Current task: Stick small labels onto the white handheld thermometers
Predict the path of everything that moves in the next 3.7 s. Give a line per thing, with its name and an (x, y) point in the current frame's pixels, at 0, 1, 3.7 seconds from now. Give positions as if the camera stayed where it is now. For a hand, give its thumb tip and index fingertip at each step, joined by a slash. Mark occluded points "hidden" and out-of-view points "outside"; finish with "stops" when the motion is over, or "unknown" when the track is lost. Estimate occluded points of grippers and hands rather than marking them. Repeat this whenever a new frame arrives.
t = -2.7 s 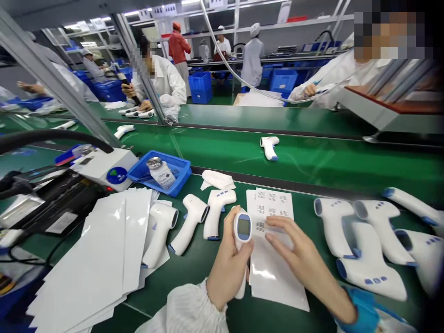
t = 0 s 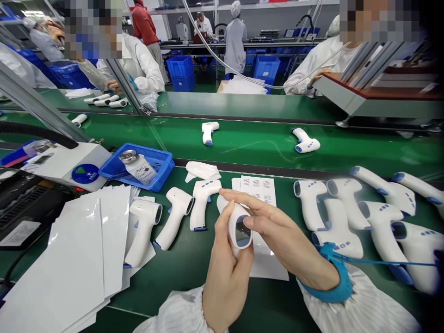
white handheld thermometer: (238, 231) (240, 231) (212, 232)
white handheld thermometer: (305, 142) (305, 142) (150, 294)
left hand: (245, 237)/(226, 204) (244, 239)/(230, 204) (198, 249)/(169, 216)
right hand: (240, 218)/(222, 194) (239, 217)/(223, 194) (252, 247)/(248, 215)

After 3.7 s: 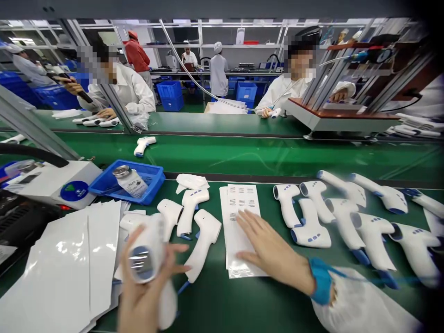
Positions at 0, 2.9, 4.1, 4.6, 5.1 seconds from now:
white handheld thermometer: (151, 268) (243, 233) (237, 231) (235, 225) (231, 226)
left hand: (189, 247)/(162, 223) (250, 240)/(239, 210) (238, 230)/(232, 209) (238, 229)/(231, 207) (231, 226)/(224, 205)
right hand: (240, 248)/(235, 219) (245, 217)/(247, 220) (251, 207)/(243, 210) (236, 218)/(236, 210) (239, 220)/(240, 204)

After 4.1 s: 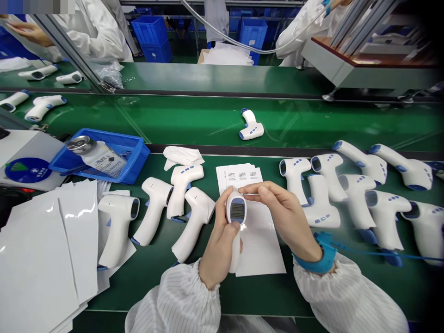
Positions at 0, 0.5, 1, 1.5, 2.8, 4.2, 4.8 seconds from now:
white handheld thermometer: (236, 222) (233, 216) (228, 216) (252, 120) (132, 109) stops
white handheld thermometer: (250, 126) (250, 126) (250, 126) (250, 126) (231, 216) (234, 215) (235, 216)
left hand: (237, 216)/(229, 191) (236, 215)/(228, 189) (228, 213)/(220, 186) (214, 207)/(220, 194) (243, 203)/(224, 182) (242, 217)/(229, 183) (241, 219)/(231, 183)
right hand: (254, 191)/(244, 195) (235, 204)/(234, 194) (238, 206)/(240, 186) (253, 130)/(256, 120) (248, 186)/(243, 188) (239, 197)/(240, 200) (239, 197)/(241, 200)

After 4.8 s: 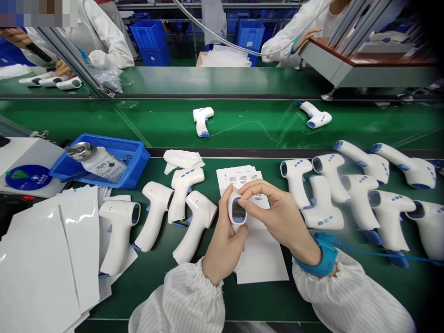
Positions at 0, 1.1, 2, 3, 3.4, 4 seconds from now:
white handheld thermometer: (237, 220) (240, 221) (234, 221) (237, 231) (225, 178) (265, 94)
white handheld thermometer: (316, 116) (316, 116) (316, 116) (316, 116) (316, 116) (233, 110)
left hand: (243, 222)/(232, 186) (240, 214)/(232, 190) (232, 204)/(229, 191) (252, 246)/(239, 196) (235, 208)/(214, 178) (226, 209)/(232, 193)
right hand: (240, 201)/(243, 203) (243, 200)/(245, 203) (242, 205)/(247, 210) (246, 193)/(238, 194) (238, 197)/(236, 191) (230, 123)/(232, 115)

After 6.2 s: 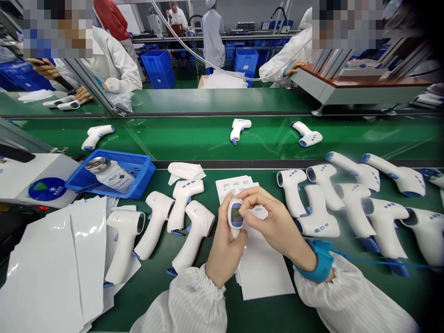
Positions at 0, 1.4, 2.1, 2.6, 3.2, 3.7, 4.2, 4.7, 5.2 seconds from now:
white handheld thermometer: (235, 223) (240, 219) (238, 217) (237, 220) (215, 215) (261, 124) stops
white handheld thermometer: (291, 188) (291, 188) (291, 188) (291, 188) (291, 188) (291, 188) (292, 188) (221, 223) (224, 222)
white sheet of small labels: (259, 245) (259, 245) (259, 245) (259, 245) (259, 245) (259, 245) (250, 238) (246, 233) (249, 234)
right hand: (242, 210)/(243, 214) (244, 206)/(244, 209) (244, 205)/(244, 210) (236, 207)/(234, 203) (221, 242)/(224, 206) (258, 151)/(261, 149) (287, 195)/(299, 191) (239, 244)/(232, 238) (247, 208)/(246, 198)

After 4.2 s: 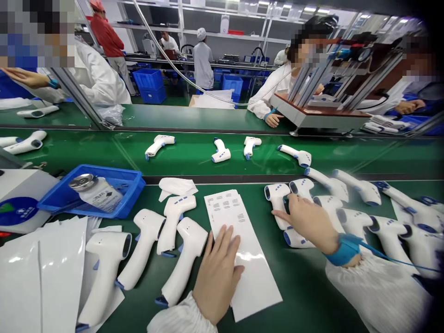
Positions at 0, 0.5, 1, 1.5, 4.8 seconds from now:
white handheld thermometer: (279, 202) (223, 241) (223, 236) (217, 229) (218, 244)
white handheld thermometer: (297, 155) (297, 155) (297, 155) (297, 155) (274, 223)
white sheet of small labels: (244, 254) (241, 249) (242, 250) (240, 240) (240, 240)
left hand: (240, 263)/(244, 238) (228, 222)/(199, 203) (228, 222)/(210, 205) stops
right hand: (275, 208)/(285, 204) (235, 261)/(227, 255) (240, 223)/(238, 213) unknown

